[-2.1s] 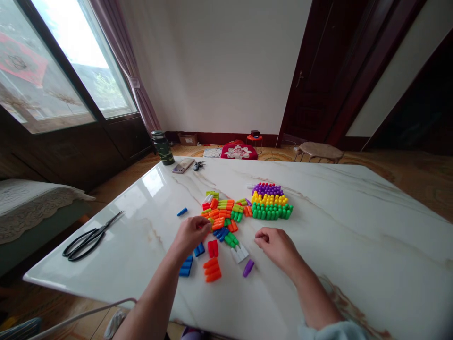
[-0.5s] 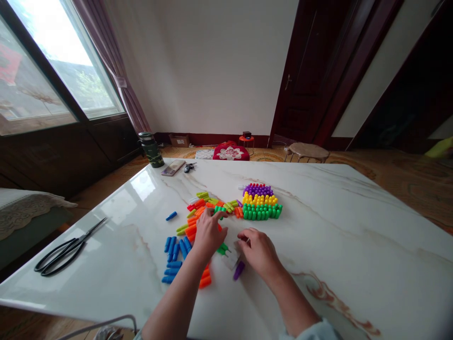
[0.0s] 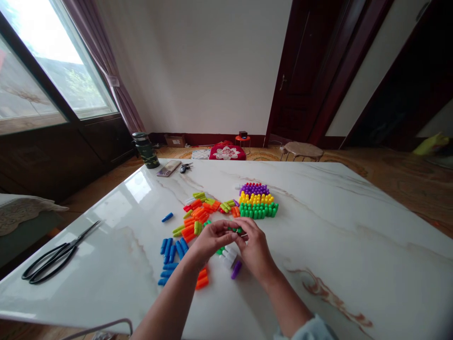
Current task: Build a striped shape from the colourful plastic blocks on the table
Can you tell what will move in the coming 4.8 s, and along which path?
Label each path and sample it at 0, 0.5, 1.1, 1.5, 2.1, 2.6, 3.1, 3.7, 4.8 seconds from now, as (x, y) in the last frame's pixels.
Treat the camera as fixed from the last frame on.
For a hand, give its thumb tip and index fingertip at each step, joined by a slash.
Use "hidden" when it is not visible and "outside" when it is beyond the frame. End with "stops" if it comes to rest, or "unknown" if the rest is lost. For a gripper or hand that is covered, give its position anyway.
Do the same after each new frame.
green plastic block: (239, 230) (245, 227) (279, 216) (276, 215) (271, 214) stops
green plastic block: (220, 250) (220, 250) (220, 250) (220, 250) (220, 250) (220, 250) (220, 250) (214, 249) (265, 235)
green plastic block: (207, 223) (207, 223) (207, 223) (207, 223) (207, 223) (207, 223) (210, 227) (214, 232) (218, 232)
left hand: (239, 235)/(238, 228) (242, 235)/(238, 227) (238, 235)/(235, 230) (239, 234)/(235, 230) (204, 213)/(204, 212) (203, 231)/(213, 221) (210, 240)/(219, 225) (210, 237)/(219, 231) (214, 237)/(219, 229)
right hand: (235, 231)/(230, 222) (249, 227)/(246, 224) (283, 219)/(279, 213) (281, 218)/(278, 211) (279, 220)/(276, 218) (262, 222)/(260, 221) (238, 237)/(235, 231) (222, 253)/(215, 249) (268, 231)/(261, 228)

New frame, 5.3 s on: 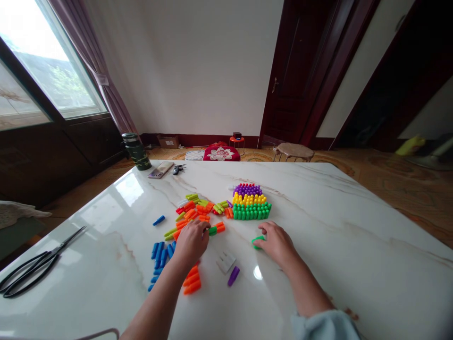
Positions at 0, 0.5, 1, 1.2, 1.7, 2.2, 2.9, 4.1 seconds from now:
green plastic block: (258, 242) (257, 246) (279, 221) (278, 216) (275, 213) (272, 212) stops
green plastic block: (212, 230) (208, 223) (199, 227) (199, 230) (201, 229) (201, 230) (208, 227) (215, 231)
left hand: (207, 231)/(211, 230) (203, 223)/(208, 221) (201, 219)/(204, 218) (204, 219)/(205, 219) (204, 219)/(205, 219) (205, 219)/(206, 219) (209, 219)/(212, 216) (213, 223)/(218, 219)
right hand: (257, 241)/(257, 229) (263, 254)/(249, 244) (276, 224)/(274, 218) (279, 220)/(276, 213) (275, 216)/(275, 212) (275, 216)/(272, 211) (278, 215)/(276, 208) (273, 220)/(275, 209)

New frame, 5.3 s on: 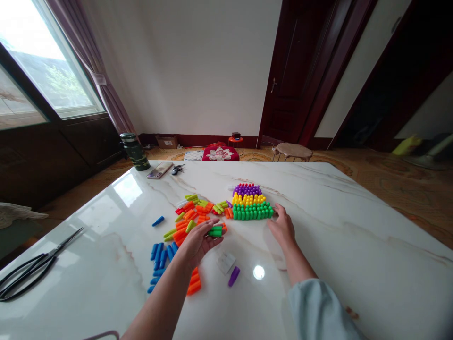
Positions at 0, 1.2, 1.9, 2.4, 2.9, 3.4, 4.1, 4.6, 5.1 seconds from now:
green plastic block: (215, 231) (238, 232) (240, 224) (238, 219) stops
lime green plastic block: (190, 227) (190, 227) (190, 227) (190, 227) (194, 222) (201, 224) (206, 222) (206, 225) (220, 234)
left hand: (213, 223)/(218, 220) (231, 231)/(232, 226) (187, 215)/(188, 213) (188, 229)/(193, 221) (193, 227)/(194, 226) (196, 227)/(198, 233) (202, 223)/(200, 228) (203, 225)/(202, 229) (217, 230)/(215, 235)
right hand: (271, 220)/(274, 204) (240, 235)/(239, 232) (240, 237)/(236, 235) (238, 238)/(233, 225) (238, 238)/(233, 232) (237, 238)/(233, 234) (237, 239)/(232, 230) (238, 240)/(232, 230) (233, 239)/(229, 230)

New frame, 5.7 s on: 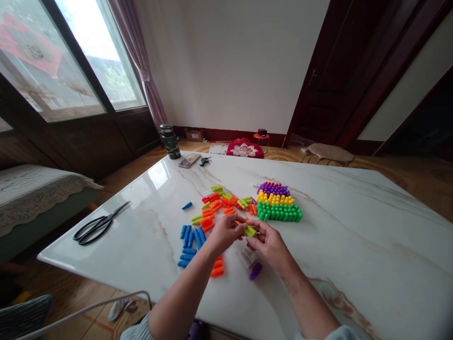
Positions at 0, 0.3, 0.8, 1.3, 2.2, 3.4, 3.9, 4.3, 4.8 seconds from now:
lime green plastic block: (197, 220) (197, 220) hidden hidden (215, 220) (233, 224) stops
left hand: (249, 226)/(246, 226) (246, 227)/(247, 231) (199, 222)/(208, 208) (201, 222)/(208, 210) (218, 212)/(218, 208) (203, 199)/(203, 197) stops

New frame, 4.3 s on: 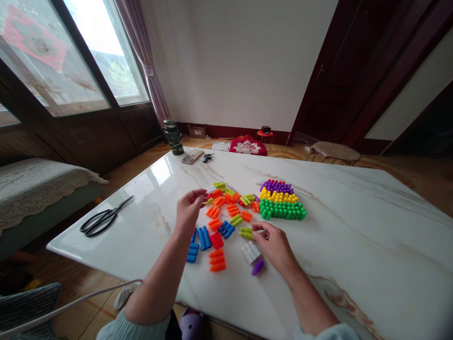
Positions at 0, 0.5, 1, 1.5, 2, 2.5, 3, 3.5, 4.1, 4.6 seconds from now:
red plastic block: (209, 195) (209, 195) (209, 195) (209, 195) (210, 194) (211, 194) (211, 195) (217, 201) (257, 228) (286, 222)
left hand: (206, 195)/(207, 192) (206, 195)/(206, 193) (206, 195)/(207, 193) (207, 195)/(207, 193) (207, 199)/(209, 195) (223, 204)/(220, 195) (220, 206)/(218, 201) (216, 205)/(223, 203) (256, 226)/(252, 225) (253, 223)/(249, 220)
right hand: (255, 232)/(251, 226) (255, 232)/(251, 227) (255, 232)/(251, 227) (254, 232)/(250, 226) (255, 232)/(250, 227) (255, 233)/(251, 228) (253, 235)/(249, 230) (254, 231)/(251, 225) (257, 230)/(253, 221) (286, 223)/(280, 221)

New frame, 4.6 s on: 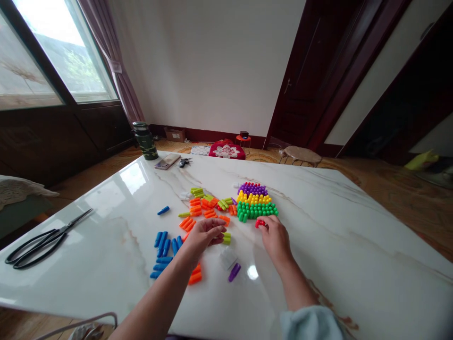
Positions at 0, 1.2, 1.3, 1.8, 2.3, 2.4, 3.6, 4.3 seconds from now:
red plastic block: (260, 223) (253, 221) (251, 222) (244, 221) (252, 220) stops
red plastic block: (193, 250) (193, 250) (193, 250) (193, 250) (193, 250) (193, 250) (193, 251) (204, 228)
left hand: (228, 227)/(225, 225) (208, 220)/(207, 218) (208, 220)/(207, 218) (209, 219)/(207, 217) (208, 218)/(207, 217) (209, 219)/(207, 218) (183, 258)/(203, 243) (210, 231)/(209, 228)
right hand: (260, 224)/(255, 222) (256, 222)/(255, 220) (255, 223)/(253, 222) (248, 222)/(248, 222) (255, 222)/(255, 221) (256, 221)/(256, 220) (250, 224)/(248, 225) (227, 235)/(226, 230)

